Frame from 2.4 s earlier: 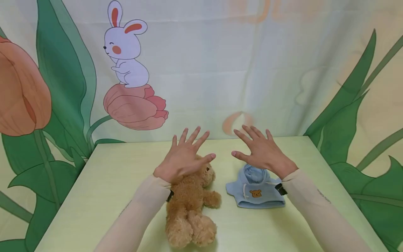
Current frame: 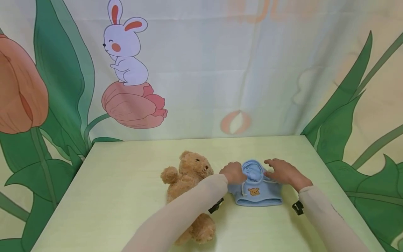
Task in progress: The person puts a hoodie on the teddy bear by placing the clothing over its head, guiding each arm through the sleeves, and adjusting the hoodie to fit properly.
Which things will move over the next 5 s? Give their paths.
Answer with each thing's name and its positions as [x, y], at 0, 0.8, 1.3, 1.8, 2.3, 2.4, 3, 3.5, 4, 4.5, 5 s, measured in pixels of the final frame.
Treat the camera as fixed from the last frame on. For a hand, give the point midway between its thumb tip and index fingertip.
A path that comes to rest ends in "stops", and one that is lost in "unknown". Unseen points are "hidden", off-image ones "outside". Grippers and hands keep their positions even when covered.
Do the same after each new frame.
light blue toy hoodie: [255, 186] [255, 186] [255, 185] [254, 180] [249, 171] [248, 169] [239, 162] [228, 162] [214, 170] [203, 178] [197, 182]
left hand: [234, 172] [231, 174] [230, 172] [229, 166] [227, 158] [225, 156] [216, 149] [206, 149] [195, 153] [186, 159] [180, 163]
right hand: [253, 163] [256, 175] [255, 173] [255, 167] [252, 161] [252, 160] [245, 155] [236, 154] [224, 160] [213, 169] [207, 176]

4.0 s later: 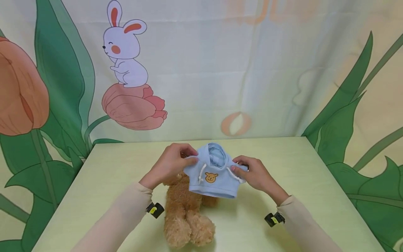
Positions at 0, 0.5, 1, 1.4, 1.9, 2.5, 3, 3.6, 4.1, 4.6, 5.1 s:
brown teddy bear: [186, 200] [186, 200] [186, 200] [186, 200] [185, 210] [186, 204] [213, 195] [216, 191] stops
light blue toy hoodie: [213, 172] [202, 180] [196, 184] [194, 185] [190, 184] [190, 176] [212, 167] [214, 166] stops
left hand: [194, 155] [185, 160] [180, 165] [177, 166] [168, 168] [167, 166] [188, 160] [187, 156] [202, 176] [201, 170] [200, 174]
right hand: [224, 162] [213, 171] [207, 177] [206, 178] [203, 178] [204, 171] [224, 161] [225, 160] [225, 158] [214, 167] [217, 172]

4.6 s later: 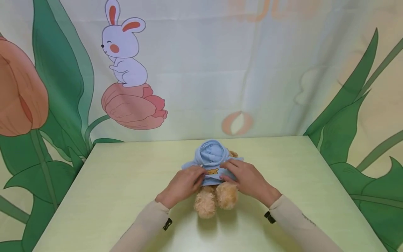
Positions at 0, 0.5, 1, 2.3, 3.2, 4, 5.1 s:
brown teddy bear: [215, 192] [216, 191] [216, 190] [218, 183] [225, 184] stops
light blue toy hoodie: [212, 164] [214, 163] [214, 163] [218, 153] [220, 128] [218, 132] [222, 142]
left hand: [202, 170] [201, 174] [200, 170] [204, 148] [206, 132] [209, 138] [214, 145]
right hand: [215, 167] [218, 172] [217, 169] [217, 148] [221, 129] [225, 137] [227, 150]

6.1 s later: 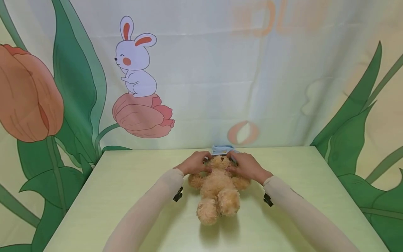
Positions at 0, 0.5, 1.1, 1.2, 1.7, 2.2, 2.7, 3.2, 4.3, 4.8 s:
light blue toy hoodie: [222, 150] [223, 151] [221, 150] [220, 150] [220, 155] [221, 155] [221, 155] [220, 155] [218, 156] [219, 158]
right hand: [219, 159] [220, 159] [220, 161] [220, 162] [222, 164] [227, 162] [228, 162] [228, 162] [223, 159] [224, 162]

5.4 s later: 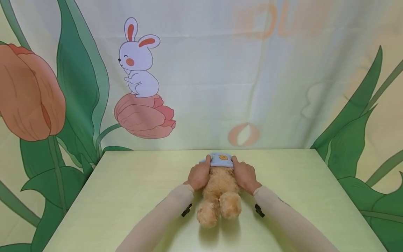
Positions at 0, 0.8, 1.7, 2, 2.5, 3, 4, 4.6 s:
light blue toy hoodie: [220, 160] [218, 160] [219, 164] [220, 167] [220, 168] [221, 170] [222, 174] [221, 175]
left hand: [205, 160] [206, 169] [209, 175] [207, 179] [210, 177] [208, 178] [211, 182] [210, 182]
right hand: [226, 160] [219, 167] [219, 174] [222, 177] [220, 175] [222, 176] [221, 181] [221, 181]

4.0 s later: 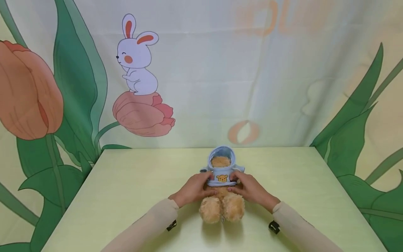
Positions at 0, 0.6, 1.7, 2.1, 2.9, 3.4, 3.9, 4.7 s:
brown teddy bear: [222, 193] [220, 193] [220, 192] [220, 191] [219, 190] [220, 190] [219, 192] [214, 187]
light blue toy hoodie: [222, 172] [220, 173] [220, 174] [220, 175] [220, 176] [218, 172] [218, 167] [219, 159]
left hand: [210, 181] [210, 180] [211, 178] [211, 180] [210, 177] [197, 173] [200, 168] [196, 167]
right hand: [221, 179] [220, 180] [219, 177] [220, 177] [218, 176] [222, 173] [219, 176] [214, 168]

